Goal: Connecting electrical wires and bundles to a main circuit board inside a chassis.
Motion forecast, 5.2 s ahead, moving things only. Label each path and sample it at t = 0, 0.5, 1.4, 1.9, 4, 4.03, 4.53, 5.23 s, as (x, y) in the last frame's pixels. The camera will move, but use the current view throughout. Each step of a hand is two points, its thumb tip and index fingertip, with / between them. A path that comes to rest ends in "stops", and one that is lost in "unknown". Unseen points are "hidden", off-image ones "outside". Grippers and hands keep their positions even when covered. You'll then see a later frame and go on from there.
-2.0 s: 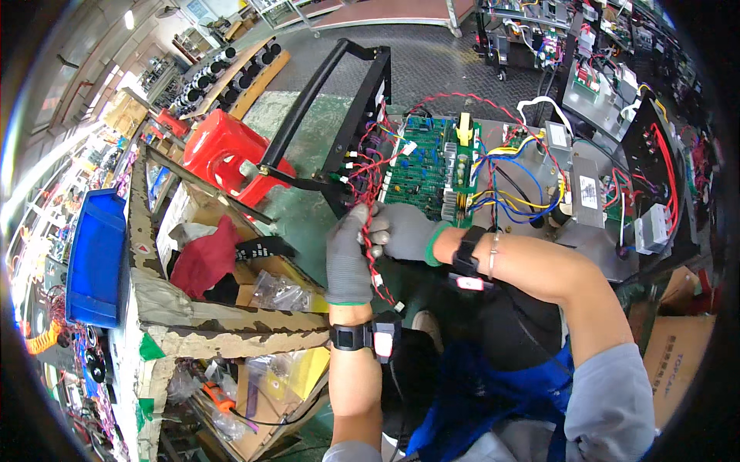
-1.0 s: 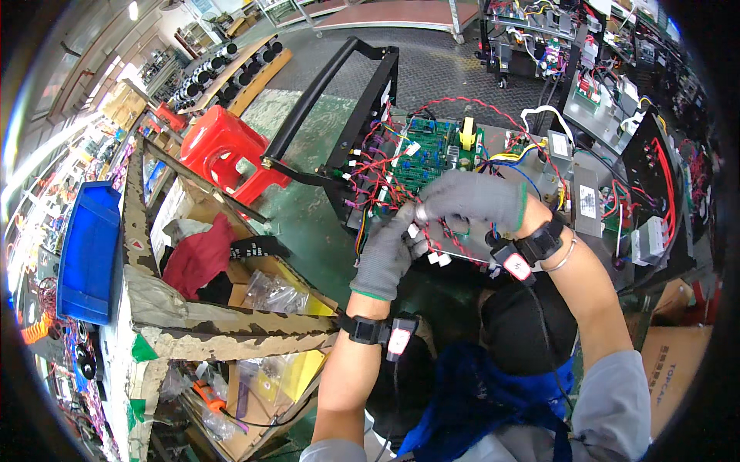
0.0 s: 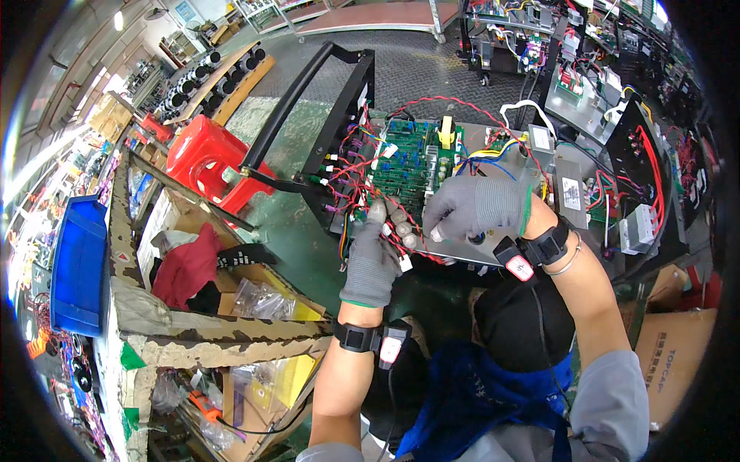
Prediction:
bundle of red and black twisted wires with white connectors: (387, 214) (383, 216) (392, 196) (382, 195) (359, 199) (361, 198) (352, 200) (355, 202)
left hand: (375, 203)/(390, 204) (364, 202)/(383, 200) (374, 194)/(391, 197) (411, 210)/(395, 233) (360, 208)/(378, 193) (360, 207)/(377, 191) (354, 206)/(374, 187) (357, 206)/(377, 185)
right hand: (432, 244)/(438, 235) (440, 227)/(458, 224) (521, 232)/(486, 237) (455, 214)/(437, 211) (387, 147)/(379, 138) (388, 148)/(379, 140) (386, 150)/(371, 147) (385, 145)/(376, 141)

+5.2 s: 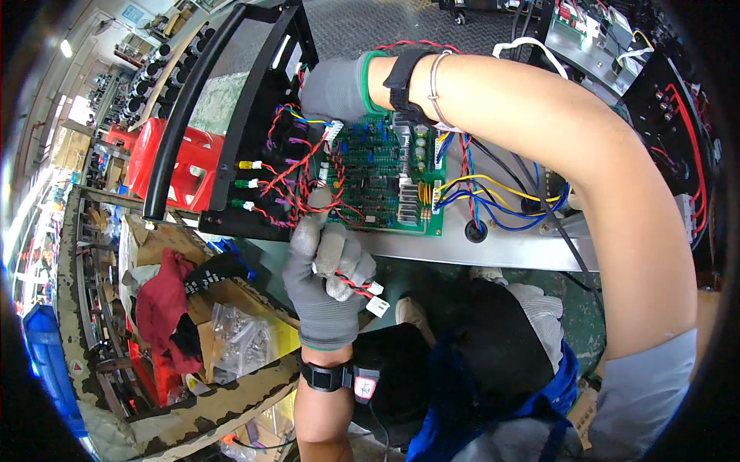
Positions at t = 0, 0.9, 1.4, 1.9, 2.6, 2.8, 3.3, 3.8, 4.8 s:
bundle of red and black twisted wires with white connectors: (308, 206) (315, 204) (330, 197) (334, 208) (335, 220) (329, 213) (322, 233) (332, 211) (339, 218)
left hand: (302, 225)/(325, 189) (307, 225)/(332, 190) (328, 223)/(354, 198) (348, 219)/(369, 218) (321, 227)/(352, 221) (327, 231)/(343, 214) (317, 229)/(344, 222) (320, 225)/(345, 216) (355, 228)/(363, 220)
right hand: (341, 115)/(329, 112) (343, 116)/(327, 112) (350, 122)/(339, 120) (391, 116)/(390, 102) (318, 202)/(339, 210) (331, 197)/(353, 213) (347, 257)/(372, 248) (322, 188)/(338, 194) (342, 209)/(362, 207)

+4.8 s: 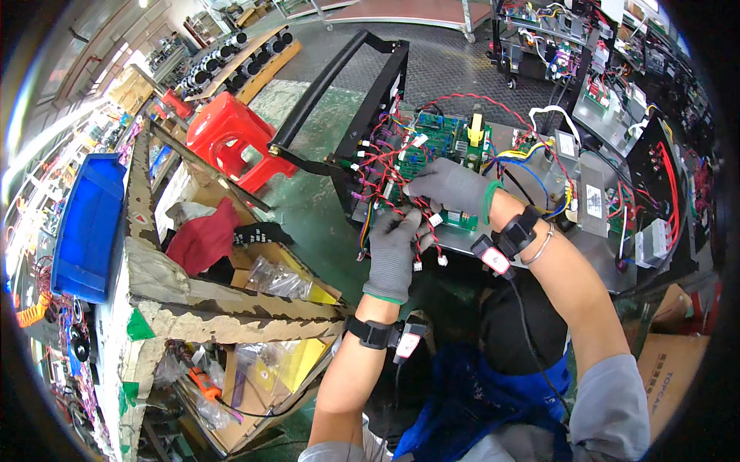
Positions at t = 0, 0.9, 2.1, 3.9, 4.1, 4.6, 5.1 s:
bundle of red and black twisted wires with white connectors: (405, 202) (407, 200) (386, 179) (372, 181) (371, 183) (376, 192) (376, 188)
left hand: (416, 212)/(420, 209) (427, 211)/(437, 213) (376, 205)/(389, 202) (370, 193)/(377, 191) (370, 194)/(377, 192) (378, 201)/(380, 209) (378, 206)/(387, 208)
right hand: (410, 194)/(421, 200) (428, 181)/(436, 191) (433, 174)/(428, 180) (396, 167)/(386, 169) (399, 168)/(392, 168) (402, 176)/(395, 169) (426, 195)/(430, 195)

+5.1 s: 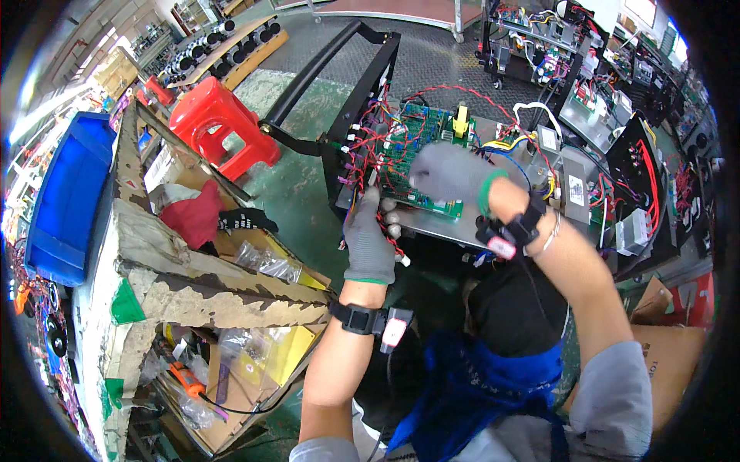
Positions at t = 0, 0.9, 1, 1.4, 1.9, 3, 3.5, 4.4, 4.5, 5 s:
bundle of red and black twisted wires with white connectors: (372, 171) (387, 155) (389, 154) (389, 162) (386, 165) (387, 164) (387, 160) (364, 156) (377, 148) (381, 146)
left hand: (374, 190)/(382, 192) (381, 196)/(393, 196) (386, 196)/(397, 197) (393, 196)/(403, 198) (396, 197)/(409, 197) (400, 197)/(411, 197) (394, 196)/(398, 196) (372, 184)/(391, 187) (382, 182)/(397, 182) (391, 186)/(395, 183)
right hand: (422, 180)/(425, 182) (445, 151)/(444, 170) (446, 150)/(441, 159) (425, 179)/(424, 176) (422, 184)/(419, 181) (424, 187)/(420, 185) (426, 185)/(419, 179) (393, 185)/(393, 174) (408, 183)/(407, 172) (404, 166)/(407, 165)

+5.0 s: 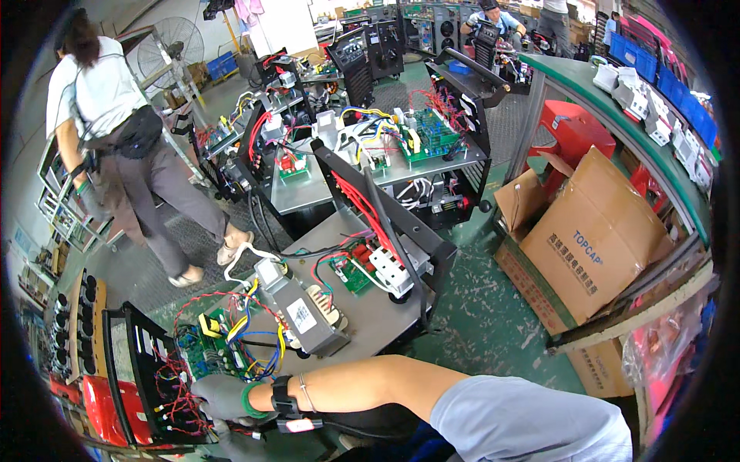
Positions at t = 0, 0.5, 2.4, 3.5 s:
left hand: (214, 421)/(221, 406) (217, 429)/(223, 417) (200, 439)/(209, 433) (249, 414)/(251, 413)
right hand: (205, 406)/(207, 401) (205, 406)/(205, 399) (197, 384)/(207, 385) (214, 396)/(221, 396)

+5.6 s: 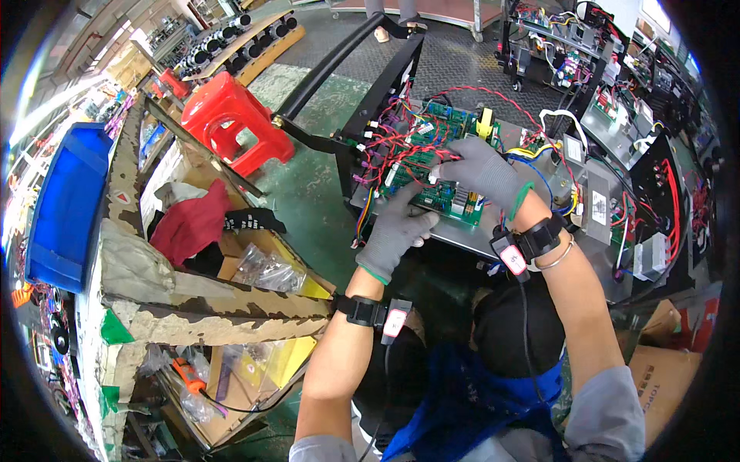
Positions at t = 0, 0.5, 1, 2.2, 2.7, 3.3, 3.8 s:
left hand: (437, 217)/(423, 188) (431, 210)/(433, 196) (410, 190)/(412, 189) (424, 203)/(425, 177) (423, 218)/(410, 171) (424, 220)/(411, 176) (423, 221)/(410, 179)
right hand: (438, 174)/(449, 171) (427, 179)/(440, 184) (443, 144)/(425, 162) (433, 187)/(432, 179) (424, 196)/(432, 183) (435, 189)/(428, 179) (431, 183)/(437, 176)

